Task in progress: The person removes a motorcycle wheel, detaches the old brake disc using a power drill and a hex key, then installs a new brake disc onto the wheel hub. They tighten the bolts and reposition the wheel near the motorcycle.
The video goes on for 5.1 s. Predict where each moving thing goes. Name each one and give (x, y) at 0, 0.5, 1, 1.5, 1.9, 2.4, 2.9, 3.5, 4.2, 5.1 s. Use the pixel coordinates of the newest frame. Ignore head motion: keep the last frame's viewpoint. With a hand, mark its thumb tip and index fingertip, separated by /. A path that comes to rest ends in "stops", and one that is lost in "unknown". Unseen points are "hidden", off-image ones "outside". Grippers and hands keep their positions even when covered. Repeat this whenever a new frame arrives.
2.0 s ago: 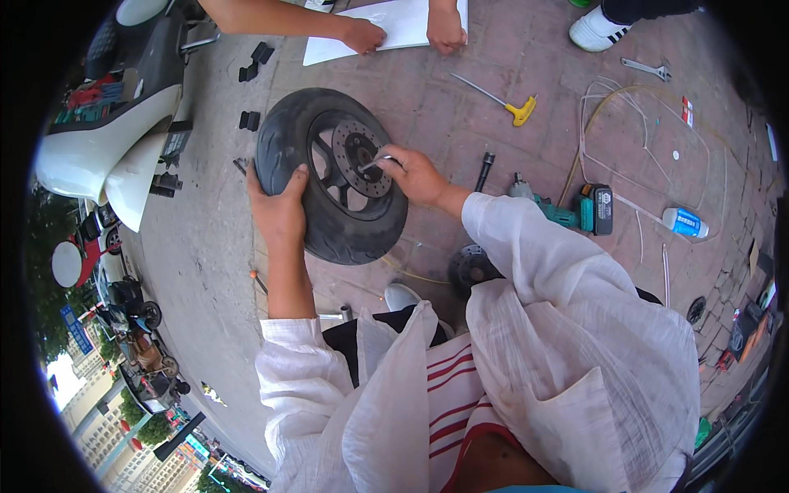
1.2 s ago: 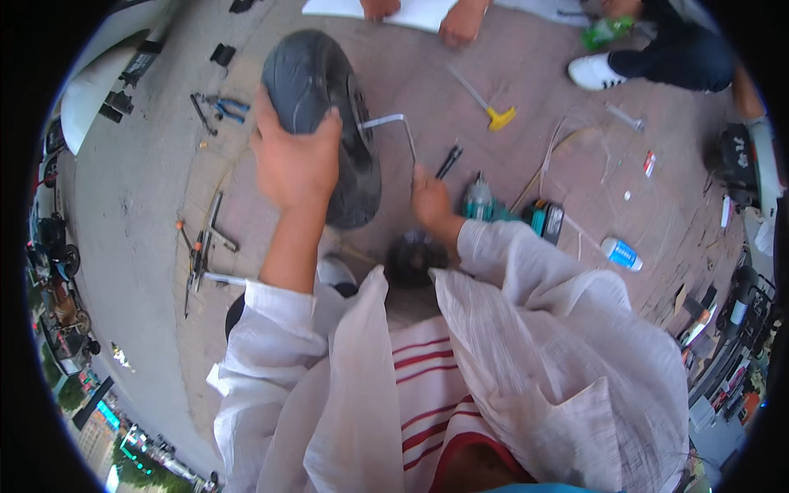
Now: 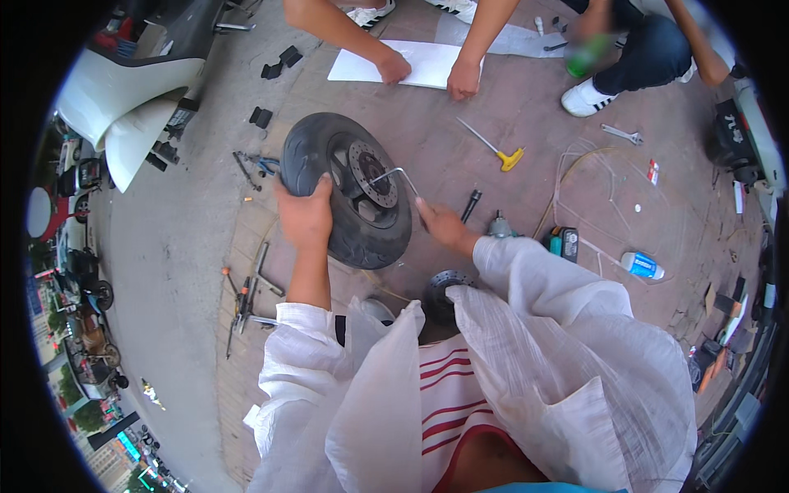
motorcycle wheel with brake disc: (349, 189) (351, 212) (380, 195) (391, 210) stops
silver L-shaped hex key: (404, 175) (367, 182) (390, 177) (517, 165) (530, 189) (519, 195) (516, 195) (512, 200) (516, 198) (523, 211)
left hand: (328, 175)/(274, 175) (307, 219)/(292, 219) (329, 224)/(335, 219) (347, 234)/(348, 245) (386, 229)/(356, 207) (368, 222)/(370, 224) (367, 222)/(371, 226) (368, 223)/(372, 228) (386, 217)/(356, 209) (401, 224)/(380, 192)
right hand: (417, 200)/(420, 218) (370, 184)/(372, 189) (395, 182)/(401, 181) (519, 170)/(520, 168) (532, 193)/(533, 191) (523, 202)/(526, 199) (521, 204)/(523, 199) (523, 208)/(522, 205) (519, 210)/(524, 208) (495, 187)/(501, 181)

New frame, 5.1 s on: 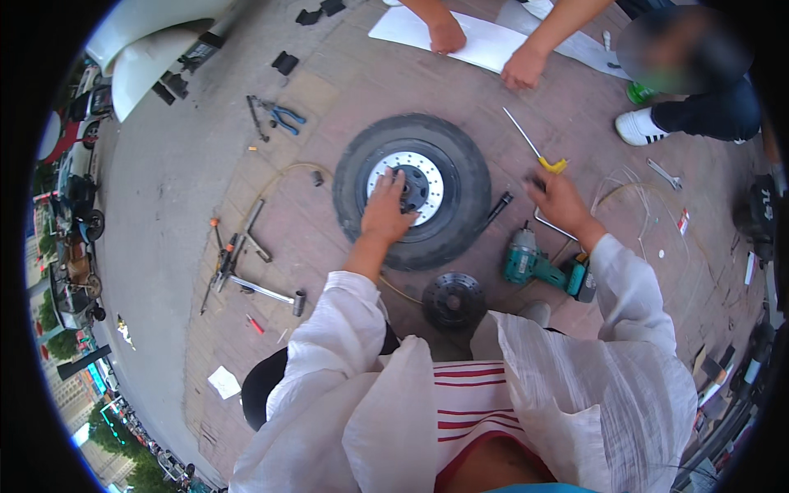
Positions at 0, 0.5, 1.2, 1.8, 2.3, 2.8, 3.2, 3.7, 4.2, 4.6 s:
motorcycle wheel with brake disc: (412, 191) (406, 193) (395, 170) (147, 179) (140, 163) (148, 125) (179, 165) (192, 193) (178, 152) (178, 152)
gray metal brake caliper: (200, 51) (200, 51) (200, 51) (200, 51) (200, 51) (202, 75) (209, 70) (220, 63) (204, 76) (191, 78)
left hand: (413, 212)/(397, 171) (341, 221)/(337, 234) (342, 174)/(341, 178) (170, 186)/(146, 194) (167, 166)/(145, 182) (164, 160)/(141, 179) (168, 209)/(169, 230) (174, 227)/(181, 239) (182, 167)/(179, 172) (174, 80)/(186, 89)
right hand: (532, 194)/(539, 189) (650, 418)/(680, 382) (457, 171)/(467, 180) (428, 131)/(432, 135) (378, 48)/(396, 56) (192, 80)/(200, 60) (200, 74)/(202, 71) (210, 51)/(218, 53) (199, 78)/(204, 56) (188, 75)/(195, 76)

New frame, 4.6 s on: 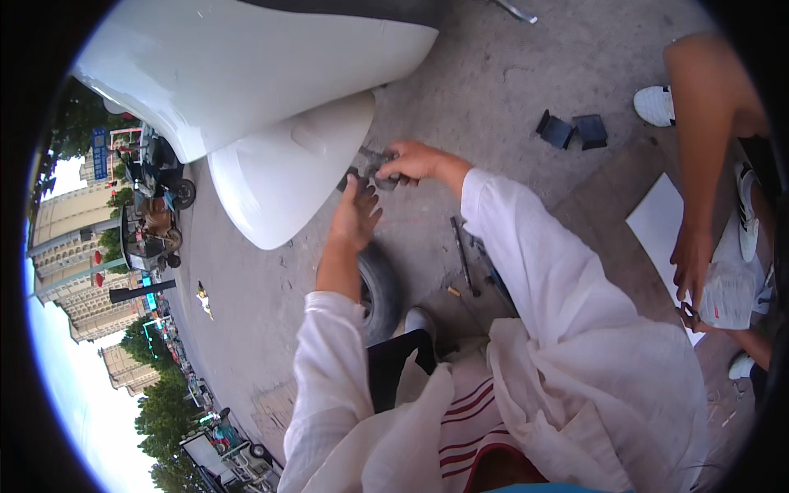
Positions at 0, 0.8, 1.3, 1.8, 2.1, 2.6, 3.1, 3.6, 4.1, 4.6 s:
gray metal brake caliper: (377, 169) (381, 182) (376, 186) (378, 181) (378, 180) (378, 181) (370, 189) stops
left hand: (351, 178)/(366, 180) (374, 169)/(386, 149) (372, 165)/(392, 156) (371, 161)/(393, 152) (373, 162)/(395, 153) (369, 161)/(390, 147) (359, 158)/(391, 149) (363, 162)/(388, 151) stops
right hand: (380, 179)/(387, 172) (410, 157)/(391, 174) (400, 186)/(401, 171) (410, 176)/(402, 173) (408, 176)/(401, 173) (391, 200)/(411, 167) (392, 206)/(403, 176) (401, 200)/(409, 192) stops

